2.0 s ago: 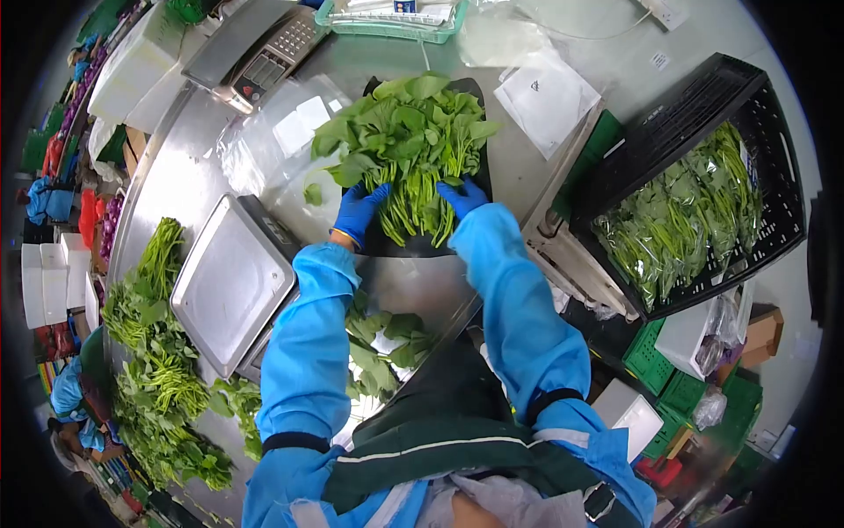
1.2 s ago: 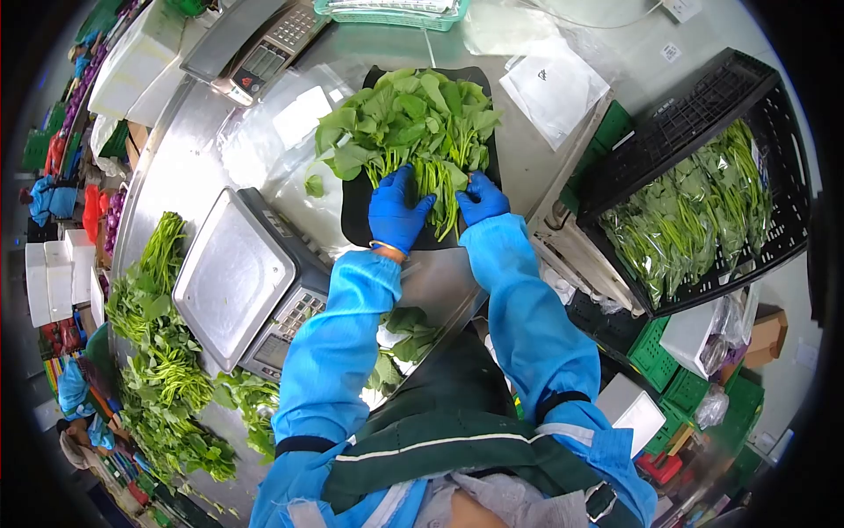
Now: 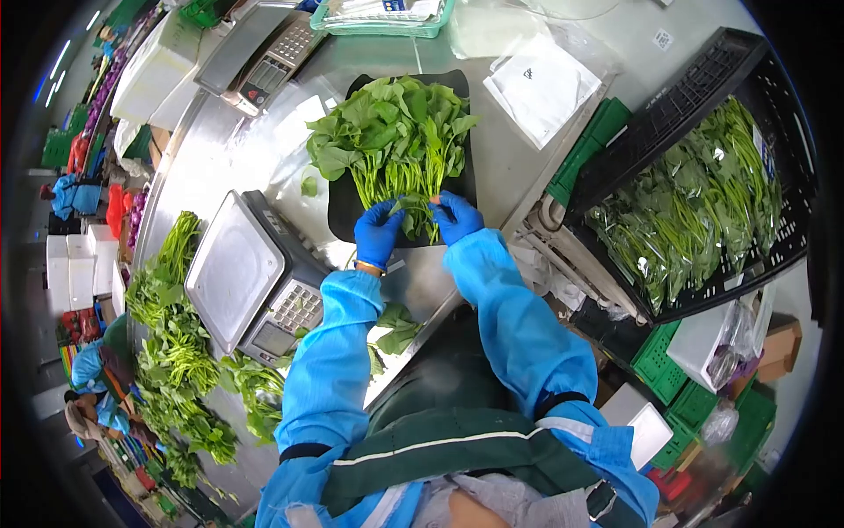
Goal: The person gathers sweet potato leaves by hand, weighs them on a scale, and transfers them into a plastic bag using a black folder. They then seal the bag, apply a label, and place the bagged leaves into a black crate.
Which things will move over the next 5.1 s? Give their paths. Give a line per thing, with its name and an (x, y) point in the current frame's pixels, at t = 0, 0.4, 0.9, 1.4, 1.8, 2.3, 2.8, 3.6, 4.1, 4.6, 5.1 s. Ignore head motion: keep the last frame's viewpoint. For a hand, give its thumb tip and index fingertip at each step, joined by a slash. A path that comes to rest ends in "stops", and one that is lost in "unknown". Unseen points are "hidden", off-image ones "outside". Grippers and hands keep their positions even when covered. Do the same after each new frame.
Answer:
bunch of sweet potato leaves: (396, 145) (393, 146) (395, 146) (394, 147) (391, 141) (392, 145) (394, 146) (386, 145) (393, 187) (390, 215) (399, 205)
black folder sheet: (400, 164) (400, 164) (400, 164) (400, 164) (400, 164) (400, 164) (400, 164) (396, 163) (397, 199) (396, 221) (391, 227)
single sweet potato leaf: (413, 205) (406, 231) (436, 272) (380, 310) hidden hidden hidden hidden hidden hidden hidden
left hand: (403, 214)/(398, 205) (398, 243)/(393, 238) (426, 273)/(430, 267) (367, 297)/(359, 286) (413, 201)/(409, 195) (422, 195)/(412, 187) (393, 303)/(394, 281) (340, 188)/(348, 180) (408, 239)/(388, 189) (443, 292)/(430, 256) (415, 242)/(417, 234)
right hand: (433, 210)/(433, 200) (415, 196)/(421, 185) (418, 191)/(425, 181) (420, 187)/(425, 180) (422, 184)/(427, 178) (422, 185)/(428, 178) (426, 192)/(427, 180) (465, 148)/(456, 141) (412, 223)/(410, 213) (416, 197)/(395, 155) (419, 205)/(399, 166)

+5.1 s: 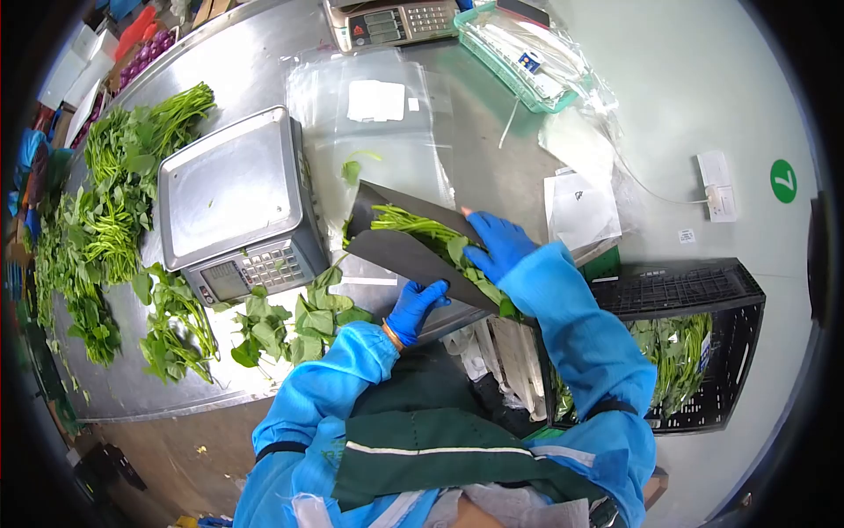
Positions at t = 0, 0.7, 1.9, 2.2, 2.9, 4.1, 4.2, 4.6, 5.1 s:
bunch of sweet potato leaves: (446, 244) (521, 327) (494, 333) (491, 312) (492, 259) (464, 273) (464, 272) (474, 269) (526, 300)
black folder sheet: (425, 256) (495, 297) (461, 298) (466, 291) (465, 262) (457, 274) (457, 272) (465, 280) (516, 330)
clear plastic bag with white label: (378, 145) (398, 155) (462, 184) (482, 214) (482, 202) (485, 216) (485, 214) (480, 239) (536, 281)
left hand: (441, 283)/(442, 276) (381, 207)/(378, 197) (430, 210)/(432, 206) (453, 258)/(461, 251) (452, 244)/(443, 215) (441, 254)/(442, 239) (444, 242)/(445, 227) (419, 292)/(423, 280) (514, 314)/(529, 306)
right hand: (469, 259)/(471, 215) (491, 335)/(533, 292) (467, 343)/(505, 302) (462, 326)/(503, 289) (469, 264)/(526, 241) (484, 294)/(481, 284) (484, 293)/(481, 283) (495, 355)/(494, 347) (479, 413)/(483, 403)

